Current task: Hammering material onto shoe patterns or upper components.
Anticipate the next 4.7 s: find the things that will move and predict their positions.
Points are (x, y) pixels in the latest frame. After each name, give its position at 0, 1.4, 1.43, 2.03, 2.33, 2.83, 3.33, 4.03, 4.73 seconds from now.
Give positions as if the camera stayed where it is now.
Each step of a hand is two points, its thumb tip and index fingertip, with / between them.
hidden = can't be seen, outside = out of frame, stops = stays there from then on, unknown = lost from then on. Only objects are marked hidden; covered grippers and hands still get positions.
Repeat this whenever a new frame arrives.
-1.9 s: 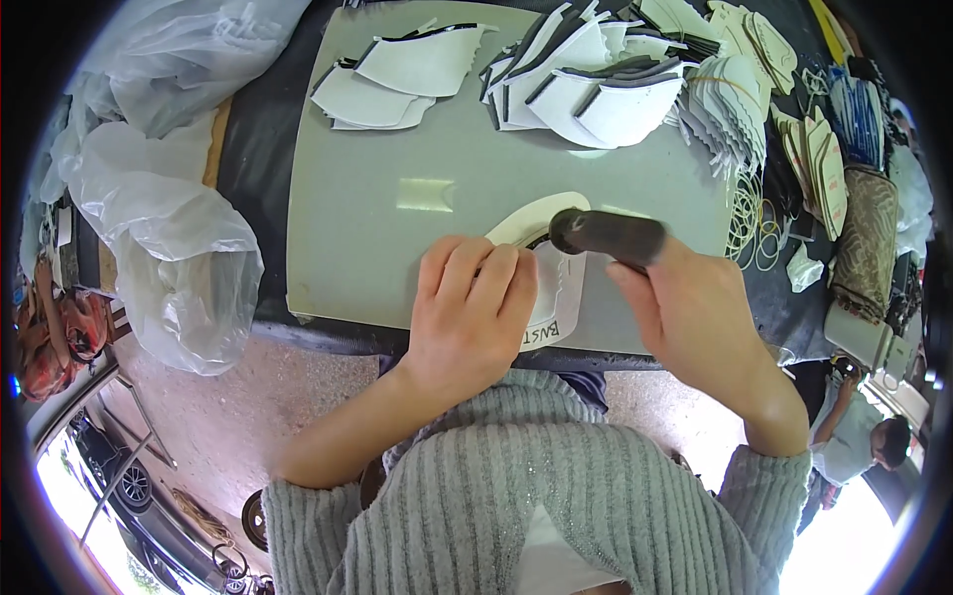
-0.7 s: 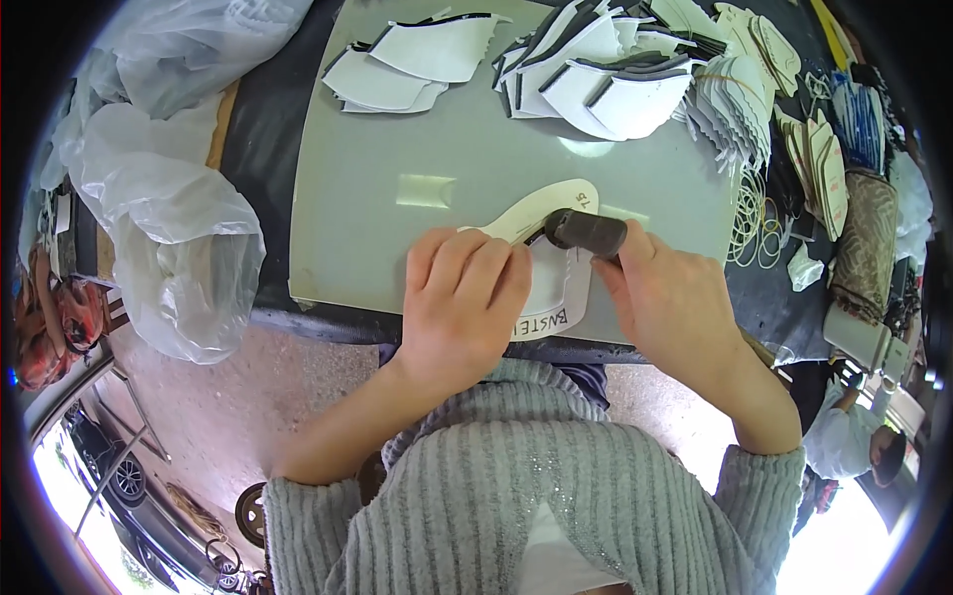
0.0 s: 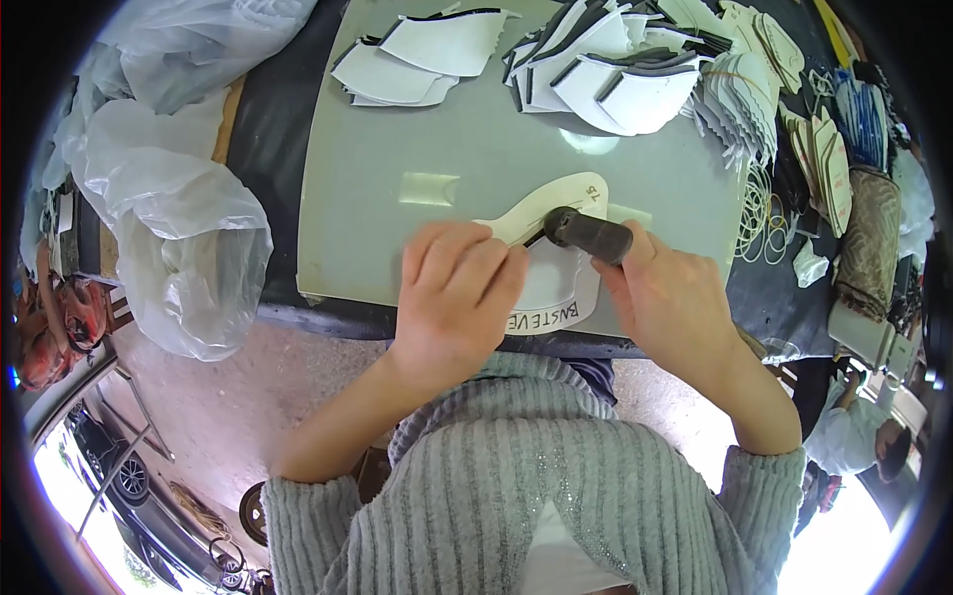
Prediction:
wooden-handled cobbler's hammer: (596, 237) (557, 275) (557, 276) (545, 289) (526, 280) (529, 267) (591, 241) (666, 163) (623, 210)
cream pattern template with lettering: (546, 272) (521, 301) (522, 300) (540, 233) (543, 242) (542, 240) (540, 266) (540, 271) (564, 294)
white shoe upper piece with black edge: (545, 274) (526, 291) (526, 291) (530, 297) (537, 281) (526, 292) (533, 276) (521, 270) (534, 242)
left hand: (503, 285)/(513, 251) (485, 296)/(487, 276) (485, 296)/(488, 276) (491, 294)/(484, 274) (491, 291)/(472, 280) (488, 290)/(474, 278) (480, 294)/(491, 265) (471, 279)/(485, 258) (561, 270)/(515, 244)
right hand: (598, 262)/(632, 259) (576, 282)/(610, 263) (575, 284)/(609, 263) (563, 295)/(589, 281) (557, 288)/(577, 279) (553, 284)/(582, 274) (606, 264)/(635, 264) (650, 215)/(664, 221) (613, 219)/(595, 243)

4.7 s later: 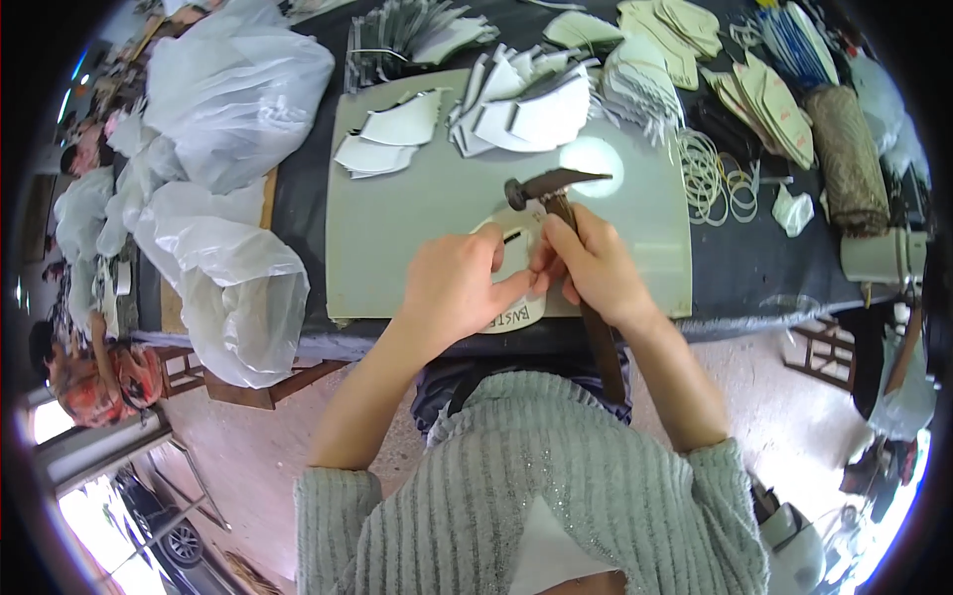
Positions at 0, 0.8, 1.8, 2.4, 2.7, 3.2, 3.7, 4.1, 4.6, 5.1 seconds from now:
wooden-handled cobbler's hammer: (560, 207) (556, 200) (553, 190) (550, 180) (569, 172) (592, 193) (588, 197) (577, 201) (561, 208) (554, 224)
white shoe upper piece with black edge: (515, 262) (416, 116) stops
white shoe upper piece with black edge: (551, 115) (551, 115) (554, 107) (554, 101) (534, 118) (517, 241) (517, 257) stops
left hand: (528, 271)/(486, 259) (327, 107)/(316, 123) (531, 125)/(525, 109) (522, 112)/(520, 92) (487, 129)/(487, 123) (503, 249)/(491, 236) (502, 264)/(484, 230) (503, 263)/(483, 231) (522, 271)/(499, 232) (521, 270)/(495, 225)
right hand: (552, 216)/(547, 241) (542, 208)/(542, 229) (543, 197)/(542, 220) (539, 180)/(540, 205) (550, 179)/(549, 202) (581, 194)/(580, 219) (581, 205)/(580, 231) (568, 219)/(569, 244) (556, 219)/(564, 249) (550, 233)/(548, 251)

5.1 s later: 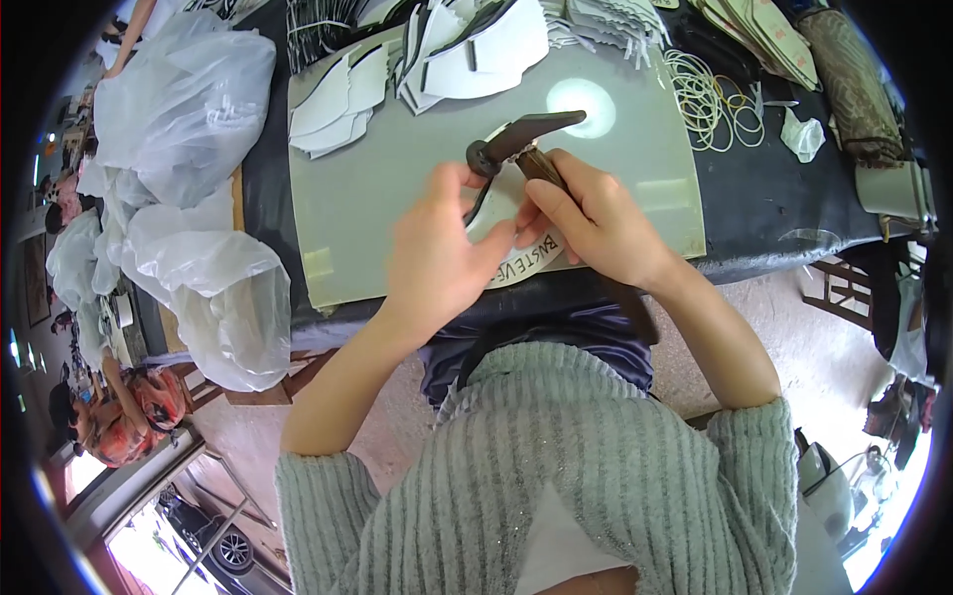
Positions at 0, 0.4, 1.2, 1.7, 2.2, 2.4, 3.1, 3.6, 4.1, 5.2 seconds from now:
wooden-handled cobbler's hammer: (538, 167) (540, 163) (540, 165) (571, 220) (570, 238) (576, 233) (568, 144) (575, 167) (589, 160) (595, 146)
cream pattern template with lettering: (509, 231) (489, 224) (482, 198) (482, 198) (482, 198) (482, 198) (534, 202) (548, 209) (548, 223) (548, 223)
white shoe upper piece with black edge: (502, 213) (497, 221) (501, 211) (511, 207) (510, 203) (504, 203) (535, 200) (545, 209) stops
left hand: (509, 223)/(473, 177) (466, 227)/(437, 186) (521, 310)/(519, 256) (497, 291)/(509, 260) (499, 281)/(506, 251) (497, 287)/(496, 257) (509, 196)/(498, 159) (526, 191)/(520, 172) (527, 215)/(530, 187) (526, 217)/(527, 187)
right hand: (533, 177)/(536, 198) (534, 181)/(532, 192) (538, 183)/(539, 191) (591, 243)/(615, 233) (593, 253)/(617, 241) (580, 254)/(607, 243) (584, 169)/(614, 163) (595, 190)/(625, 181) (602, 189)/(632, 177) (597, 174)/(626, 159)

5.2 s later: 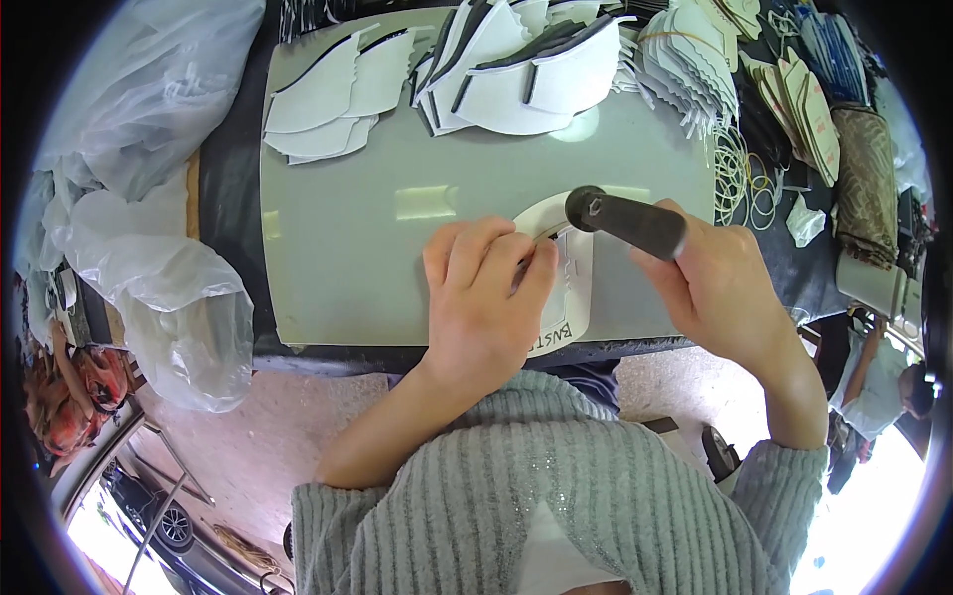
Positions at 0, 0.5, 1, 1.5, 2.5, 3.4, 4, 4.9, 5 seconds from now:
wooden-handled cobbler's hammer: (633, 223) (608, 239) (632, 229) (598, 241) (622, 229) (630, 237) (594, 250) (585, 256) (592, 252)
white shoe upper piece with black edge: (558, 280) (560, 281) (555, 282) (549, 289) (557, 282) (552, 285) (553, 286) (544, 293) (538, 293)
left hand: (537, 277)/(548, 249) (540, 277)/(549, 247) (527, 275)/(539, 256) (518, 281)/(524, 254) (522, 274)/(540, 252) (518, 288)/(528, 261) (521, 287)/(529, 259) (508, 290)/(513, 270) (501, 294)/(505, 274)
right hand: (629, 256)/(661, 245) (619, 265)/(654, 253) (621, 267)/(652, 257) (609, 276)/(640, 267) (626, 264)/(659, 257) (611, 281)/(647, 272) (602, 279)/(640, 276) (591, 289)/(628, 282) (594, 286)/(629, 279)

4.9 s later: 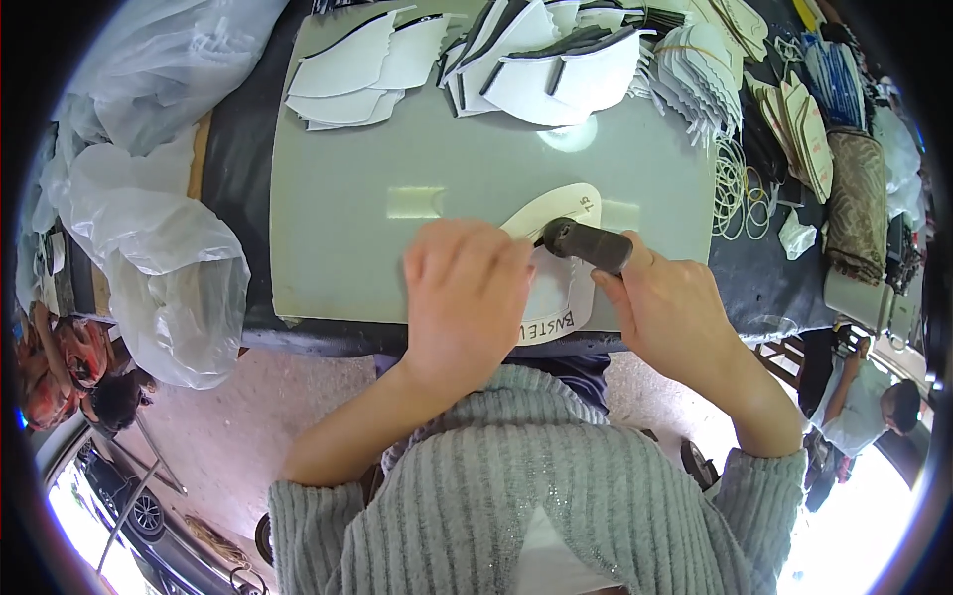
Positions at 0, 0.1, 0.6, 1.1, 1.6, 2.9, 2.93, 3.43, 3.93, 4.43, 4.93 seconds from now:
wooden-handled cobbler's hammer: (593, 245) (599, 242) (652, 212) (606, 253) (595, 247) (581, 287) (581, 286) (570, 299) (546, 298) (594, 277) (582, 265)
cream pattern template with lettering: (552, 278) (552, 278) (552, 278) (552, 278) (554, 275) (544, 298) (543, 298) (545, 284) (546, 276) (538, 290) (548, 290)
white shoe upper piece with black edge: (551, 278) (546, 278) (557, 273) (564, 279) (556, 279) (540, 305) (539, 305) (537, 309) (545, 293) (537, 298) (549, 298)
left hand: (515, 274)/(523, 253) (508, 277)/(516, 256) (511, 285)/(527, 258) (522, 292)/(527, 266) (510, 289)/(521, 273) (499, 314)/(505, 291) (500, 314)/(505, 292) (503, 319)/(504, 296) (501, 316)/(492, 295) (497, 313)/(502, 279) (486, 290)/(495, 279)
right hand: (597, 278)/(632, 273) (599, 275)/(633, 271) (635, 255)/(650, 237) (604, 283)/(639, 273) (604, 279)/(636, 266) (602, 295)/(627, 266) (602, 295)/(626, 266) (586, 306)/(616, 277) (578, 306)/(594, 283) (609, 298)/(626, 276) (593, 291)/(619, 276)

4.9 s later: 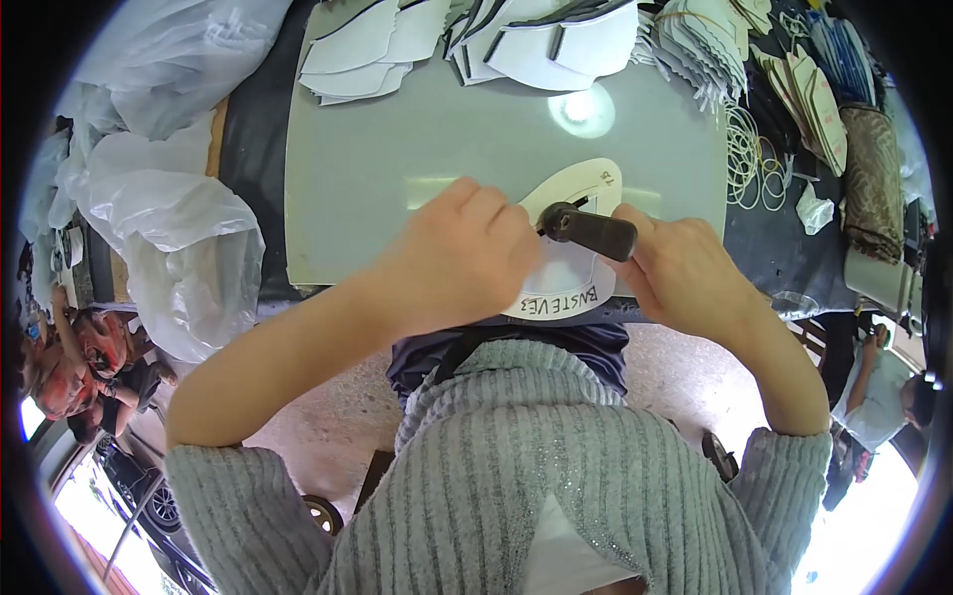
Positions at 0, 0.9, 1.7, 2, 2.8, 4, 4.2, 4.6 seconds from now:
wooden-handled cobbler's hammer: (594, 232) (563, 255) (593, 235) (590, 237) (531, 251) (614, 225) (610, 242) (665, 195)
cream pattern template with lettering: (560, 256) (549, 273) (543, 255) (546, 256) (543, 263) (537, 261) (545, 265) (555, 247)
white shoe upper piece with black edge: (561, 263) (544, 276) (544, 266) (545, 267) (546, 278) (535, 269) (539, 273) (551, 253)
left hand: (498, 257)/(507, 244) (489, 269)/(502, 250) (492, 247)/(487, 211) (490, 242)/(481, 199) (471, 224)/(484, 192) (477, 237)/(489, 202) (502, 229)/(505, 204) (545, 206)/(530, 199)
right hand: (606, 258)/(632, 243) (585, 269)/(616, 254) (603, 261)/(633, 253) (598, 262)/(631, 253) (564, 274)/(599, 258) (639, 255)/(666, 250) (629, 262)/(663, 262) (650, 232)/(679, 232)

